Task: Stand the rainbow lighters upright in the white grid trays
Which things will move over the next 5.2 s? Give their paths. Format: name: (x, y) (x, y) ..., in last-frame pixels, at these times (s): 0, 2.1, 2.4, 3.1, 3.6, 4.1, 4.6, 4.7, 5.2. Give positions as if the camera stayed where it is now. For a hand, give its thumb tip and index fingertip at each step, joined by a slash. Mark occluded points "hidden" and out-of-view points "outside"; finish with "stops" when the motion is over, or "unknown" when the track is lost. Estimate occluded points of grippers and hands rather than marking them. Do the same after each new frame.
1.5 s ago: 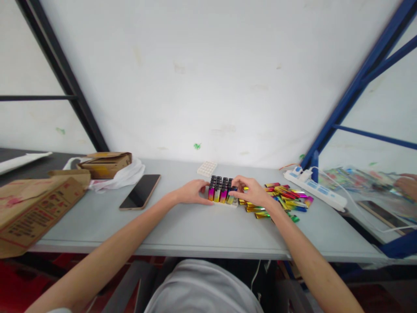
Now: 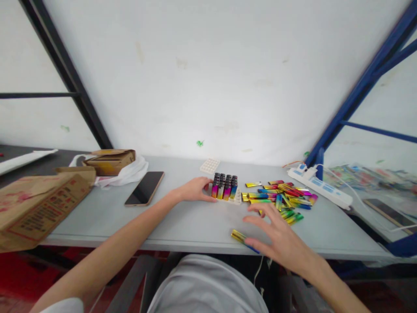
blue and gold lighter: (244, 241) hidden hidden hidden (229, 181) (239, 183) (237, 193) (235, 192) (230, 194)

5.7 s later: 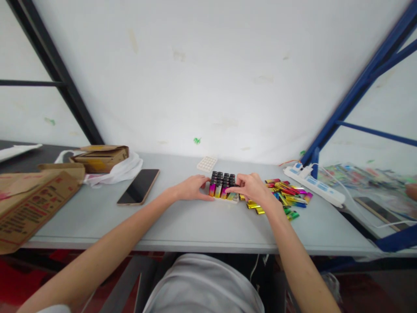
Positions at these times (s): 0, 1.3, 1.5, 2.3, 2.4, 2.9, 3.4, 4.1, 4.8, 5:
white grid tray of lighters: (223, 191) (223, 189) (224, 189) (216, 186) stops
blue and gold lighter: (231, 194) (221, 189) stops
silver and gold lighter: hidden (247, 181) (242, 167) (243, 167) (243, 168) (240, 170) (233, 171) (230, 179) stops
left hand: (215, 201)/(210, 189) (217, 200)/(209, 188) (217, 200)/(209, 188) (210, 196)/(204, 185) stops
right hand: (224, 190)/(239, 190) (250, 182)/(249, 181) (245, 171)/(244, 170) (236, 164)/(241, 175) (236, 165)/(242, 176) (234, 168)/(241, 178) (231, 169)/(229, 174) (228, 179)/(229, 180) (263, 179)/(268, 175) (260, 179)/(262, 172)

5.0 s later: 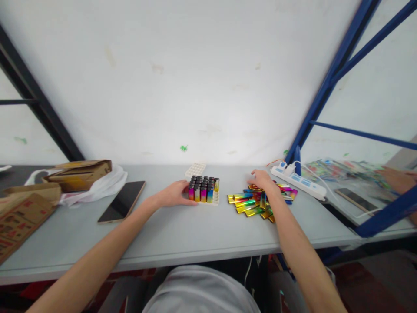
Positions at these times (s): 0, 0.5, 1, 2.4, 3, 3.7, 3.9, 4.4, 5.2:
red and gold lighter: (253, 180) (239, 168) (230, 172) (231, 173) (220, 182) (217, 187) stops
right hand: (248, 181)/(251, 174) (235, 171)/(234, 164) (227, 171)/(225, 170) (224, 169)/(228, 179) (217, 179)/(218, 180) (215, 185)/(217, 183) (216, 185)/(218, 184) (228, 174)/(228, 173) (233, 175)/(231, 176)

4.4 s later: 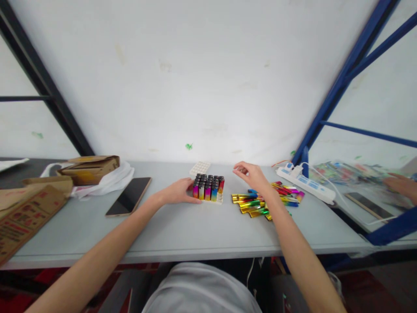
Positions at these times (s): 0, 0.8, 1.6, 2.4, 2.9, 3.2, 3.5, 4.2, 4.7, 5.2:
blue and gold lighter: hidden (240, 174) (237, 173) (235, 175) (222, 186) stops
blue and gold lighter: (239, 197) (239, 197) (239, 197) (239, 197) (239, 197) (239, 197) (239, 197) (238, 194) (234, 180) (235, 173)
right hand: (233, 173)/(233, 172) (238, 174)/(236, 176) (230, 169)/(236, 179) (226, 172)/(232, 181) (221, 181)/(220, 180) (220, 184)/(220, 181) (225, 178)/(225, 179) (245, 196)/(245, 194) (237, 180)/(236, 176) (232, 171)/(230, 164)

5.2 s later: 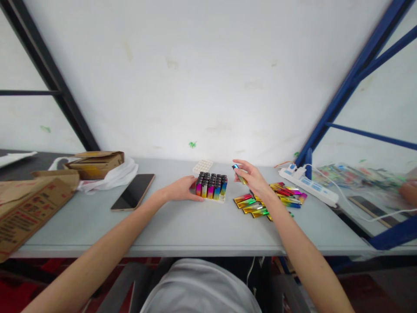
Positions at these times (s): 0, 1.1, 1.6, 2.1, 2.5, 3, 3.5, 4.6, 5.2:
blue and gold lighter: (238, 172) (239, 175) (238, 175) (238, 174) (228, 186) (224, 189) stops
right hand: (236, 170)/(233, 163) (230, 170)/(237, 183) (230, 173)/(235, 183) (230, 172)/(233, 179) (225, 179)/(225, 181) (222, 186)/(223, 183) (223, 186)/(223, 183) (223, 189)/(222, 188) (242, 189)/(242, 189)

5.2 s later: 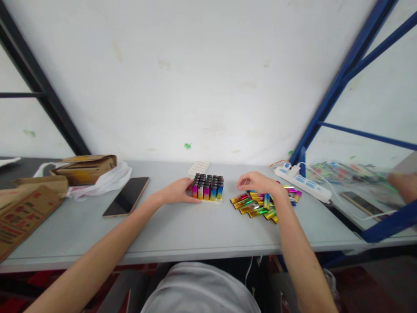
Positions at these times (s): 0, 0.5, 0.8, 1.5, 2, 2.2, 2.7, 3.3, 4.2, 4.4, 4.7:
white grid tray of lighters: (207, 190) (207, 191) (207, 190) (207, 189) (208, 190) (207, 190) (207, 190) (207, 190) (222, 180) (228, 172) (229, 169)
blue and gold lighter: (213, 193) (213, 193) (213, 193) (213, 193) (213, 193) (213, 193) (213, 193) (213, 193) (226, 184) (232, 175) (234, 172)
red and gold lighter: (239, 198) (234, 184) (232, 178) (233, 170) (231, 175) (230, 177) (227, 175) (220, 192) (232, 184) (237, 175) (238, 172)
left hand: (201, 202)/(197, 190) (201, 202)/(198, 189) (201, 202)/(198, 190) (201, 202)/(197, 190) (201, 202)/(199, 188) (201, 202)/(198, 190) (201, 202)/(197, 190) (201, 202)/(196, 190) (214, 192)/(212, 181) (221, 183)/(218, 176) (219, 180)/(214, 171)
right hand: (239, 189)/(238, 190) (237, 187)/(238, 185) (235, 173)/(234, 174) (226, 166)/(226, 174) (223, 173)/(229, 183) (221, 173)/(229, 185) (224, 172)/(224, 178) (218, 190)/(217, 186) (261, 160)/(257, 163) (265, 174)/(261, 176) (279, 188)/(273, 185)

